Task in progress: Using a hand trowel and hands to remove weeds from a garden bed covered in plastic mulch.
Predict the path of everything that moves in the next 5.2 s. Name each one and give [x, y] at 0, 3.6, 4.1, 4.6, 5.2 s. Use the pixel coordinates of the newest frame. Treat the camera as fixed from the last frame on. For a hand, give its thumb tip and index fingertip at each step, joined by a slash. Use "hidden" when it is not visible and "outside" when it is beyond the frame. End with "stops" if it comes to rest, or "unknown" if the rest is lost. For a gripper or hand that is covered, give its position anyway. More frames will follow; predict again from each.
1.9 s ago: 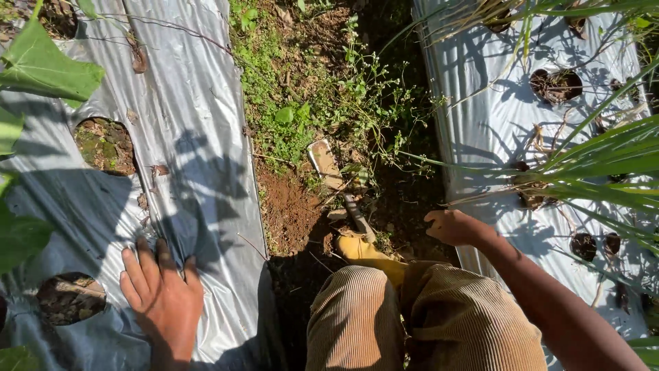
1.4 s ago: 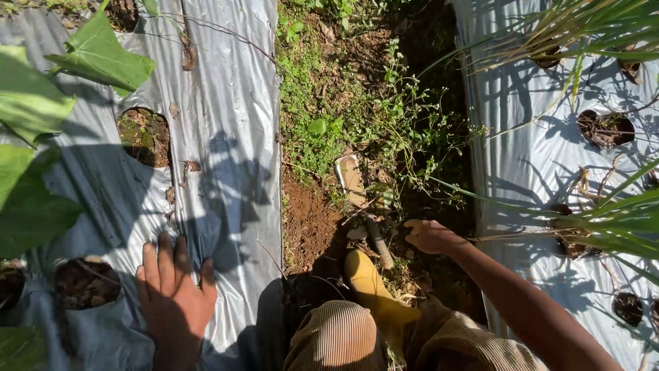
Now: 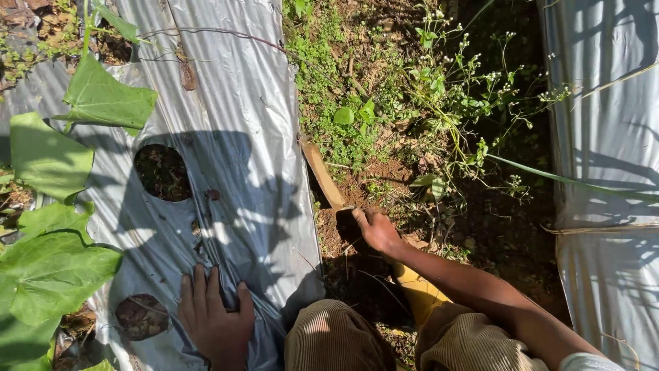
hand trowel with a long soil-covered blade: [333, 195] [402, 194] [377, 191] [376, 193] [359, 237]
right hand: [357, 211]/[365, 222] [428, 213]/[418, 216] [406, 217]/[404, 220] [392, 201]/[400, 217] [429, 267]/[407, 238]

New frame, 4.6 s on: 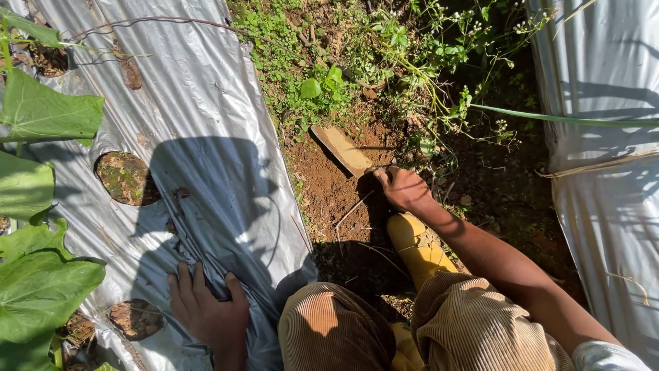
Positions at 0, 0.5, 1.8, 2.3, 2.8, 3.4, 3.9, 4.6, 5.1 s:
hand trowel with a long soil-covered blade: [358, 164] [346, 212] [357, 159] [388, 141] [369, 155] [383, 144] [383, 157] [314, 160] [322, 163]
right hand: [376, 169]/[387, 185] [422, 231]/[395, 205] [374, 174]/[402, 167] [425, 162]/[415, 163] [394, 171]/[393, 174] [421, 158]/[410, 158] [409, 174]/[415, 171] [341, 170]/[345, 180] [343, 172]/[348, 172]

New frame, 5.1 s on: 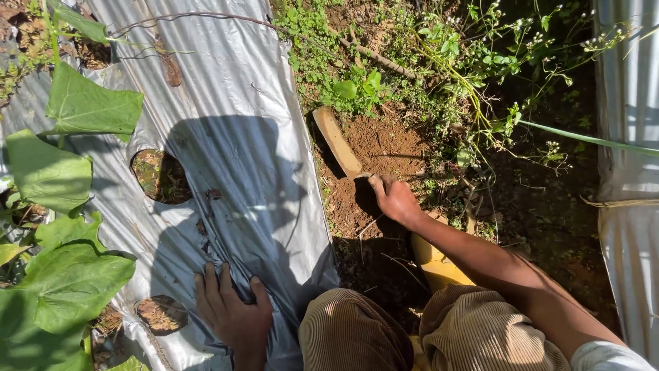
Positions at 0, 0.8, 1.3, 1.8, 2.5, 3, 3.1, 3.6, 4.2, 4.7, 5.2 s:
hand trowel with a long soil-covered blade: [350, 165] [352, 132] [363, 134] [363, 145] [374, 153] [373, 146] [371, 144] [386, 141] [422, 135] [385, 141] [410, 142]
small broad-leaved green weed: [358, 89] [358, 89] [391, 85] [405, 93] [405, 93] [405, 93] [405, 93] [413, 86] hidden hidden hidden
right hand: [372, 176]/[376, 177] [374, 144]/[381, 147] [386, 151]/[392, 150] [383, 157]/[390, 165] [394, 161]/[406, 184] [396, 158]/[399, 158] [391, 158]/[393, 167] [404, 153]/[411, 172] [425, 175]/[414, 172] [408, 152]/[409, 161] [423, 157]/[452, 170]

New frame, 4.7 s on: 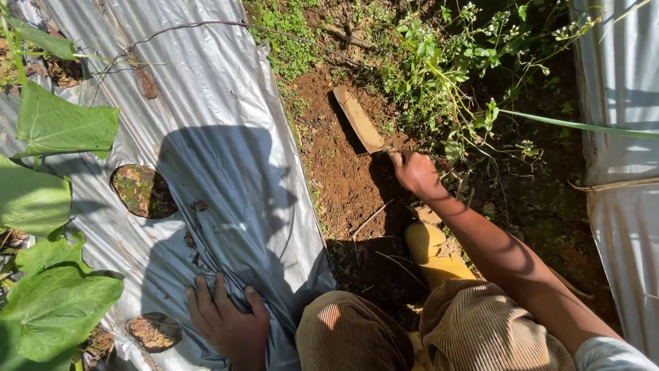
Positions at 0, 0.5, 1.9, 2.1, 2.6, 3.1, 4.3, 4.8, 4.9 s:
hand trowel with a long soil-covered blade: [372, 140] [396, 139] [318, 158] [336, 159] [334, 151] [328, 134] [336, 122] [362, 120] [357, 117]
right hand: [396, 149]/[398, 158] [410, 153]/[440, 165] [345, 171]/[349, 175] [356, 171]/[360, 180] [357, 164]/[363, 188] [350, 144]/[359, 170] [357, 135]/[364, 157] [380, 133]/[384, 143] [376, 136]/[378, 159]

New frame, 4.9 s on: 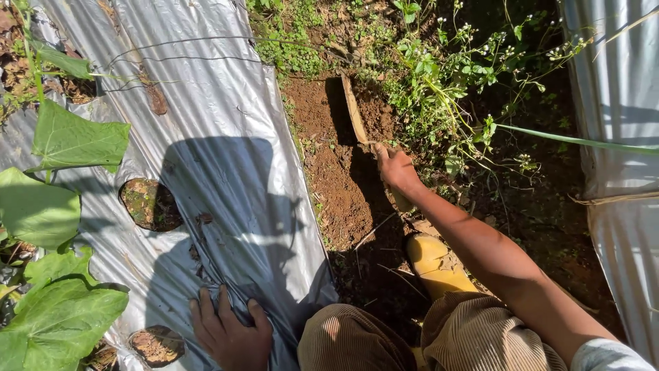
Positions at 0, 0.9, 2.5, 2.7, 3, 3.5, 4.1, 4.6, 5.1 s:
hand trowel with a long soil-covered blade: [359, 131] [303, 154] [360, 175] [376, 170] [392, 169] [366, 172] [428, 79] [379, 142] [400, 139]
right hand: [378, 149]/[380, 172] [328, 165]/[332, 189] [382, 186]/[390, 203] [394, 184]/[417, 195] [426, 193]/[416, 187] [387, 180]/[393, 188] [440, 95]/[432, 124] [411, 161]/[407, 166] [424, 160]/[424, 155]

